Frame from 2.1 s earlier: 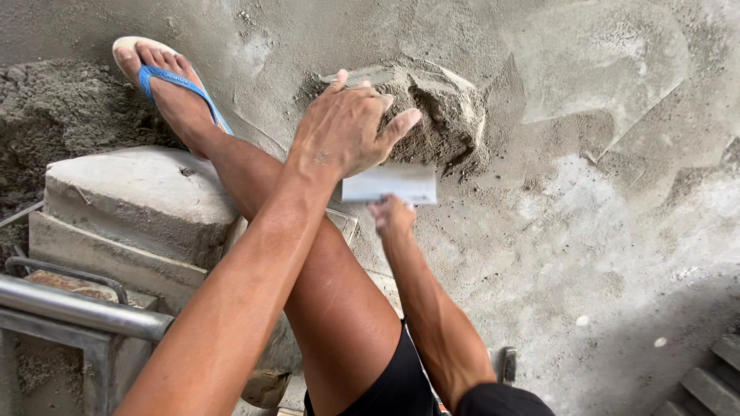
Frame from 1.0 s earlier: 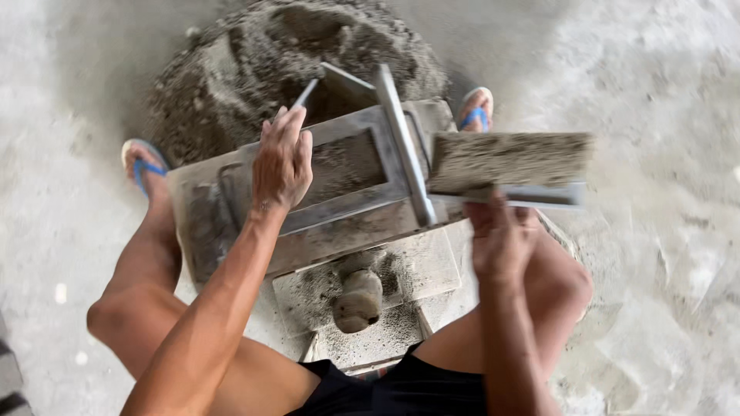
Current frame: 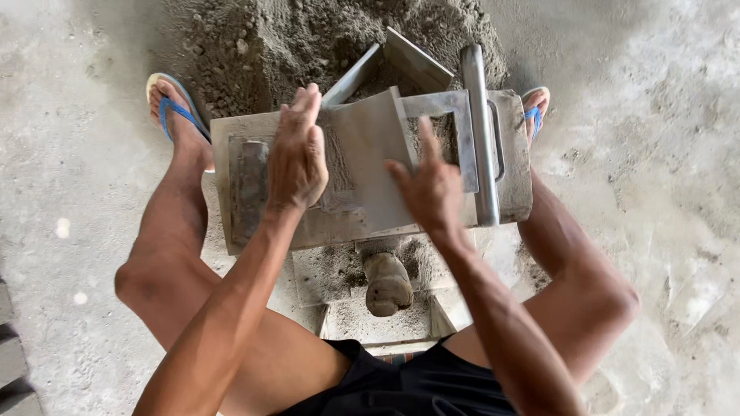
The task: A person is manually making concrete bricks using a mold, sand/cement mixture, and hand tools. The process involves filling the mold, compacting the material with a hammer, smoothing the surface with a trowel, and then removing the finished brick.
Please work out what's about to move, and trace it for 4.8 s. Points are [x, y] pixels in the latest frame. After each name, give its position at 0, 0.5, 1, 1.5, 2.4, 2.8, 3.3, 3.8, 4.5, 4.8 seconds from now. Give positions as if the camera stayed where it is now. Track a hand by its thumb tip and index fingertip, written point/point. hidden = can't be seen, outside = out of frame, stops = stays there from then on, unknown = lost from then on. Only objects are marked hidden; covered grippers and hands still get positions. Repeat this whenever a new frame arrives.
flat metal scraper: [372, 159] [502, 84] [697, 236] [521, 282] [555, 188] [500, 157] [446, 150] [404, 157] [494, 114] [503, 153]
left hand: [313, 131]/[317, 94] [379, 122]/[384, 87] [654, 173]/[664, 147] [712, 266]/[667, 252] [395, 113]/[398, 96] [353, 147]/[341, 111] [342, 147]/[337, 109] [344, 148]/[337, 112] [356, 144]/[350, 107] [347, 148]/[343, 112]
right hand: [388, 168]/[429, 123] [512, 95]/[527, 85] [689, 262]/[692, 268] [531, 298]/[513, 293] [548, 219]/[569, 216] [504, 162]/[524, 150] [455, 153]/[475, 135] [412, 169]/[443, 133] [500, 125]/[519, 109] [503, 155]/[531, 147]

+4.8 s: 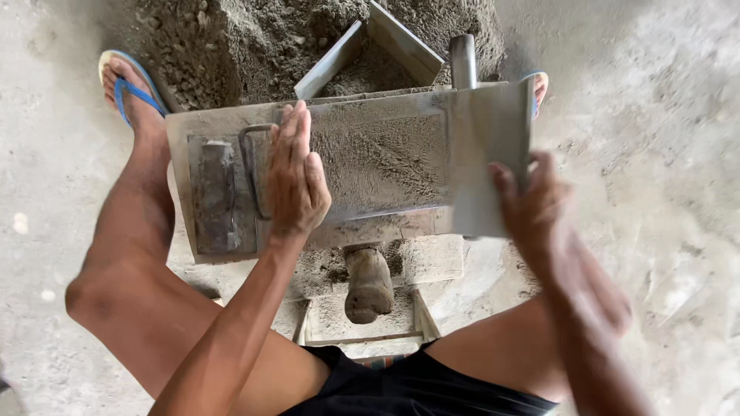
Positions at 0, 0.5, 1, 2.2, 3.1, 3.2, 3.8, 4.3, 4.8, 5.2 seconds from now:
flat metal scraper: [491, 159] [323, 179] [484, 159] [621, 301] stops
press plate with block handle: [221, 194] [221, 194] [221, 194] [221, 194] [224, 181] [284, 171] [401, 155] [395, 154] [391, 168] [362, 170]
steel pipe: [464, 64] [464, 64] [464, 64] [465, 107] [478, 138] [472, 140] [459, 138] [462, 159] [472, 159] [410, 174]
left hand: [314, 160]/[310, 117] [255, 176]/[252, 117] [377, 162]/[387, 112] [458, 164]/[455, 140] [245, 180]/[194, 173] [303, 186]/[259, 159] [425, 188]/[403, 146] [422, 184]/[404, 136] [430, 195]/[408, 133] [365, 215]/[338, 136]
right hand: [490, 164]/[521, 156] [336, 191]/[363, 172] [515, 174]/[560, 149] [500, 179]/[499, 184] [512, 194]/[494, 194] [501, 180]/[485, 189] [498, 174]/[485, 173] [480, 213]/[498, 195] [489, 174]/[477, 177] [395, 170]/[391, 193]

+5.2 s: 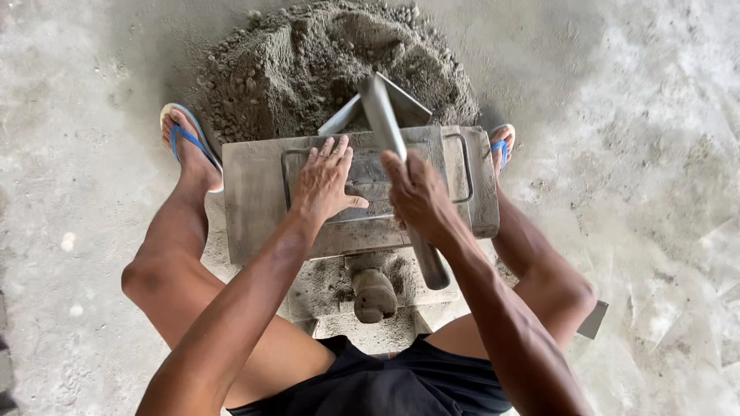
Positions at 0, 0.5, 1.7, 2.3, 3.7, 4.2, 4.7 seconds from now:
metal brick mold with handles: [372, 176] [372, 176] [372, 176] [372, 176] [366, 129] [390, 301] [385, 274]
press plate with block handle: [368, 176] [368, 171] [378, 166] [386, 167] [369, 131] [389, 310] [396, 320]
steel pipe: [404, 179] [411, 150] [400, 206] [450, 200] hidden [475, 165] [475, 165]
left hand: [369, 209]/[350, 151] [367, 214]/[350, 153] [368, 210]/[351, 153] [363, 177]/[332, 139] [290, 103]/[287, 123] [312, 258]/[310, 275] [320, 275]/[320, 289]
right hand: [393, 157]/[390, 179] [391, 167]/[393, 189] [389, 189]/[389, 216] [445, 178]/[434, 207] [442, 90]/[436, 98] [479, 274]/[471, 276] [453, 266]/[443, 279]

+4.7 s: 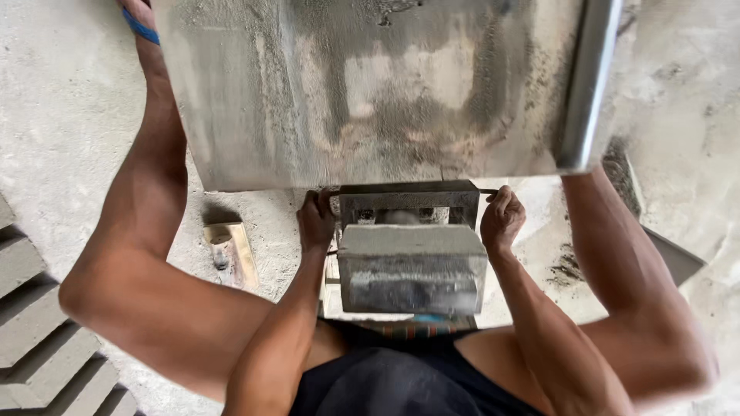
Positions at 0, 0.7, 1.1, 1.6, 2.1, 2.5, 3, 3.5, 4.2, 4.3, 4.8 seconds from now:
press plate with block handle: [410, 283] [410, 283] [427, 283] [259, 145] [212, 100] [210, 112] stops
left hand: [324, 202]/[325, 218] [424, 321]/[411, 283] [443, 340]/[444, 294] [289, 178]/[238, 150] [235, 115]/[177, 108] [295, 213]/[336, 215] [312, 218]/[347, 222] unknown
right hand: [505, 200]/[487, 213] [520, 340]/[505, 311] [488, 365]/[493, 333] [285, 170]/[259, 131] [250, 107]/[230, 83] [525, 226]/[538, 207] [494, 216]/[478, 222] unknown

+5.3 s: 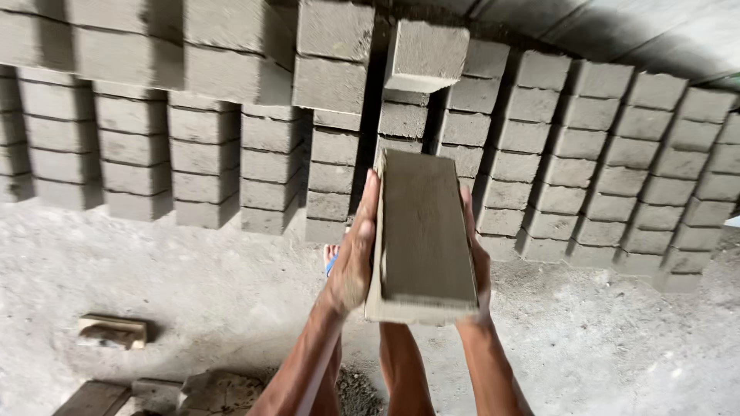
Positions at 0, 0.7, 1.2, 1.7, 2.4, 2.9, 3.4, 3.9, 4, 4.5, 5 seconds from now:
gray concrete brick: [423, 235] [421, 117] [422, 115] [426, 114] [384, 147] hidden hidden hidden hidden hidden hidden
dark rectangular base plate: hidden [411, 152] [414, 149] [417, 148] [391, 411] outside outside outside outside outside outside
left hand: [367, 229]/[376, 182] [386, 96]/[387, 97] [378, 98]/[374, 99] [366, 106]/[368, 122] [271, 396]/[317, 343] outside outside outside outside outside outside
right hand: [465, 225]/[429, 200] [424, 105]/[416, 115] [409, 138]/[429, 127] [449, 116]/[431, 115] [408, 368]/[447, 316] unknown

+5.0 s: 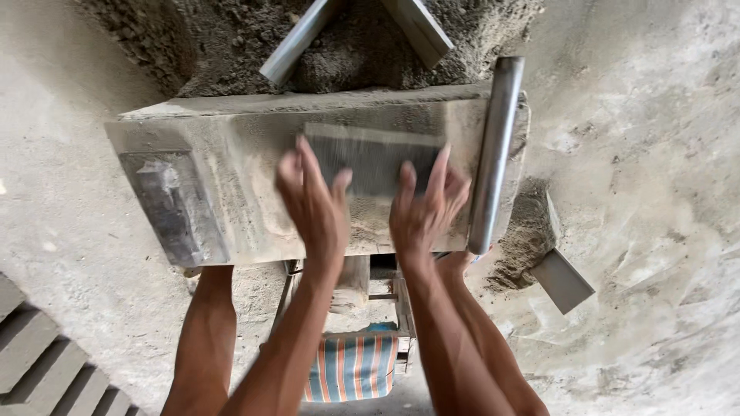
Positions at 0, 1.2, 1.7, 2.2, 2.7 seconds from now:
metal brick mold with handles: [370, 277] [370, 277] [370, 277] [357, 244] [353, 293]
dark rectangular base plate: [372, 162] [351, 184] stops
left hand: [351, 174]/[300, 144] [283, 267]/[277, 265] [280, 291]/[289, 279] [285, 242]/[286, 244] [218, 281]/[239, 285]
right hand: [409, 166]/[444, 145] [431, 234]/[434, 239] [421, 287]/[414, 257] [425, 237]/[424, 236] [482, 278]/[461, 276]

